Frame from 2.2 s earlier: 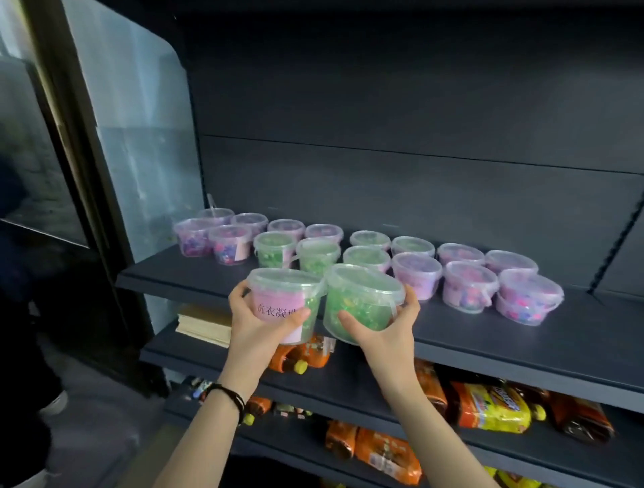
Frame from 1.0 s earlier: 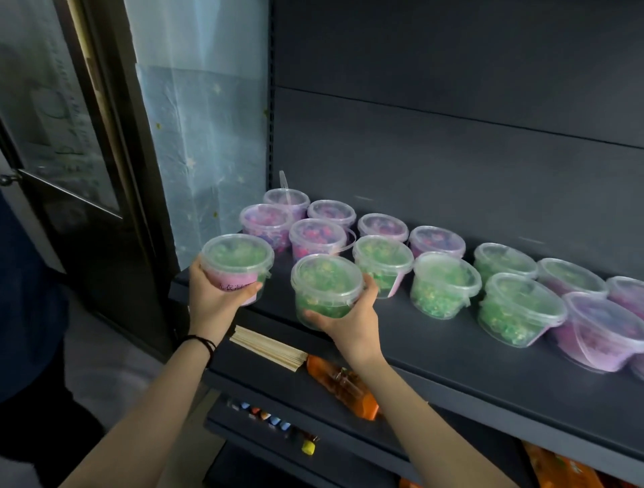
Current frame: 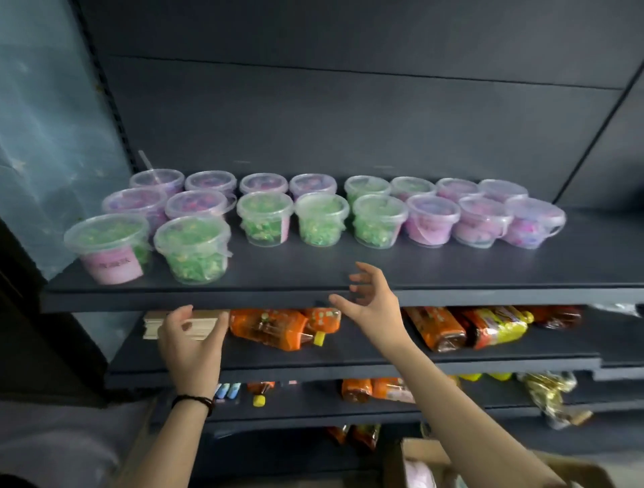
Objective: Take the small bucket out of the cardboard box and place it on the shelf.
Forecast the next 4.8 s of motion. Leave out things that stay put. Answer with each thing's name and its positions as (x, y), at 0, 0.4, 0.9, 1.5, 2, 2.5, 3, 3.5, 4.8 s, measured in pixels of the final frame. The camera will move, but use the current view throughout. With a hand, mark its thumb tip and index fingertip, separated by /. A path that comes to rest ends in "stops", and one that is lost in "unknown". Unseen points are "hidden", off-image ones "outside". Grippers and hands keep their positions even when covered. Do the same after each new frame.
green pod bucket with pink label: hidden outside outside outside outside outside outside (523, 441) (269, 260)
green pod bucket with pink label: hidden outside outside outside outside outside outside (602, 435) (360, 254)
left hand: (224, 315)/(195, 307) (433, 446)/(399, 428) outside outside outside outside outside (572, 450)/(536, 428) (302, 268)/(238, 244)
right hand: (331, 297)/(354, 265) (554, 441)/(555, 401) outside outside outside outside outside (596, 446)/(608, 402) (340, 268)/(382, 230)

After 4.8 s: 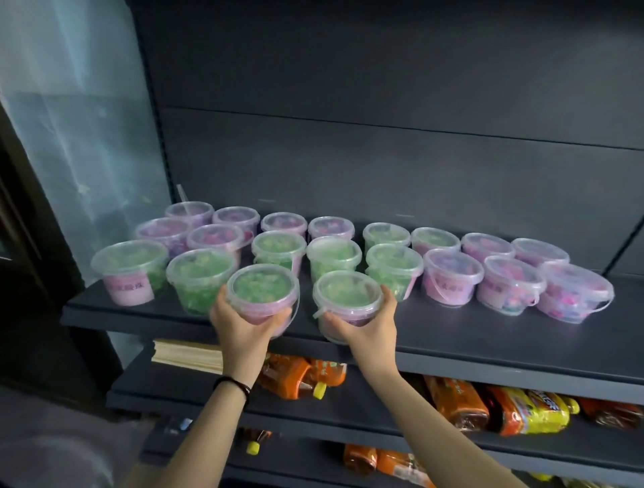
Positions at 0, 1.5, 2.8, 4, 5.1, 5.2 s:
green pod bucket with pink label: (347, 303) (326, 296) stops
left hand: (289, 310)/(232, 279) outside outside outside outside outside
right hand: (323, 315)/(377, 280) outside outside outside outside outside

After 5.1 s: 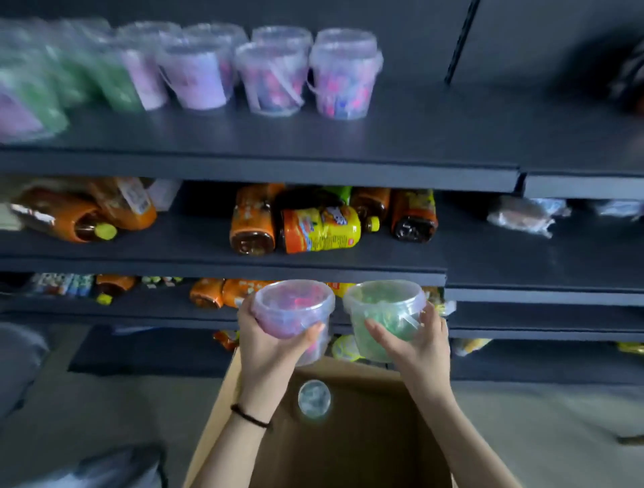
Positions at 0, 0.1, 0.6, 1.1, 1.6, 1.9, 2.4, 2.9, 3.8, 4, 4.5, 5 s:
purple pod bucket: (294, 317) (285, 295) (142, 143) (62, 91) (70, 75) (82, 88) stops
green pod bucket with pink label: (385, 318) (383, 295) (278, 125) (177, 81) (160, 79) (172, 90) stops
green pod bucket with pink label: (259, 373) (259, 373) (259, 373) (259, 373) (259, 373) (259, 373) (259, 373) (259, 373) (273, 397) (272, 398) (266, 401) (264, 329)
green pod bucket with pink label: (314, 399) (314, 399) (314, 399) (314, 399) (314, 399) (314, 399) (314, 399) (314, 399) (318, 400) (315, 416) (315, 415) (345, 334)
left hand: (320, 329)/(274, 292) (317, 311)/(261, 267) (187, 155)/(80, 94) (96, 102)/(10, 58) (87, 85)/(8, 52) (72, 108)/(19, 82) (220, 327)/(203, 318) (271, 378)/(238, 378) (284, 406)/(252, 385) (287, 396)/(245, 391) (283, 403)/(263, 386) (291, 335)/(255, 306)
right hand: (370, 324)/(406, 301) (366, 303)/(402, 279) (249, 135)/(320, 121) (146, 90)/(225, 73) (118, 87)/(207, 79) (166, 121)/(218, 88) (300, 329)/(329, 305) (309, 409)/(334, 387) (301, 420)/(334, 404) (298, 431)/(343, 407) (299, 419)/(338, 397) (322, 343)/(380, 309)

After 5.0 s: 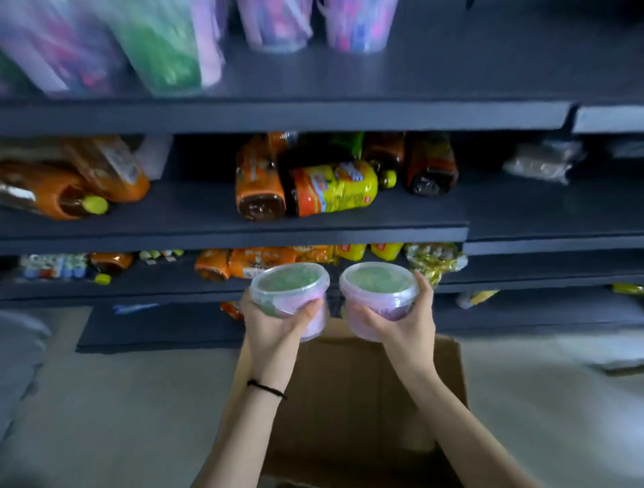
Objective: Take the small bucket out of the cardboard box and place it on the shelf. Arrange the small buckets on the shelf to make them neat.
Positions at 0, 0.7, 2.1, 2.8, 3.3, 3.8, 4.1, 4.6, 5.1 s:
green pod bucket with pink label: (292, 298) (226, 50) (288, 16) stops
green pod bucket with pink label: (378, 297) (405, 46) (400, 18) stops
left hand: (321, 302)/(279, 275) (281, 46)/outside (232, 67)/(180, 64) outside outside outside outside outside outside
right hand: (356, 307)/(411, 268) (367, 46)/outside (390, 46)/(429, 17) outside outside outside outside outside outside

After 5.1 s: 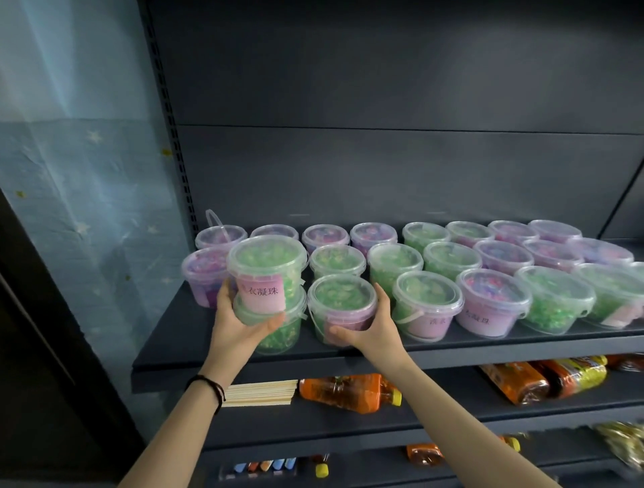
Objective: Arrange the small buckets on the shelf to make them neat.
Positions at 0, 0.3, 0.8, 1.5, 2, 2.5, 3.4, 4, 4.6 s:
green pod bucket with pink label: (267, 272) (270, 269) (330, 211) (359, 218) (365, 217) (393, 217) stops
green pod bucket with pink label: (272, 322) (273, 320) (332, 266) (351, 271) (360, 269) (385, 270) stops
green pod bucket with pink label: (342, 307) (344, 308) (357, 310) (364, 314) (364, 314) (364, 314) (364, 314) (369, 312) (395, 309)
purple pod bucket: (492, 302) (492, 302) (492, 302) (492, 302) (493, 300) (505, 351) (217, 314) (212, 311) (230, 304)
left hand: (290, 321)/(246, 273) (295, 324)/(256, 276) (359, 267)/(316, 229) (381, 290)/(336, 242) (395, 291)/(350, 257) (392, 300)/(331, 269) (230, 331)/(194, 292) (226, 318)/(193, 290) (252, 311)/(222, 283)
right hand: (326, 333)/(371, 282) (330, 331)/(372, 285) (357, 330)/(380, 288) (477, 319)/(510, 306) (476, 307)/(530, 281) (503, 379)/(543, 318) (339, 332)/(381, 296) (340, 304)/(402, 278) (372, 308)/(431, 276)

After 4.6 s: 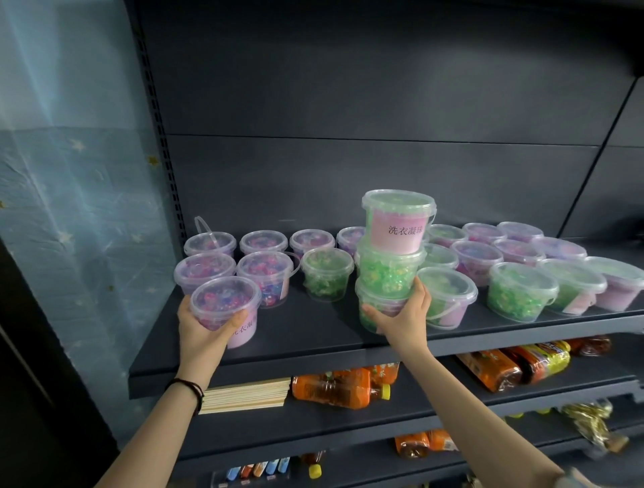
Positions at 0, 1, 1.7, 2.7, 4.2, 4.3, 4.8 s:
green pod bucket with pink label: (383, 306) (389, 309) (410, 308) (408, 308) (389, 305) (389, 305) (411, 307)
purple pod bucket: (225, 309) (185, 320) stops
purple pod bucket: (475, 261) (475, 261) (473, 261) (496, 247) (271, 310) stops
left hand: (251, 312)/(219, 287) (363, 314)/(321, 277) (428, 296)/(366, 265) (421, 295)/(363, 262) (296, 333)/(240, 303) (295, 334)/(241, 302) (374, 337)/(327, 301)
right hand: (362, 306)/(415, 274) (440, 291)/(450, 278) (463, 261)/(479, 237) (489, 249)/(486, 220) (361, 312)/(413, 281) (363, 307)/(412, 279) (405, 305)/(430, 275)

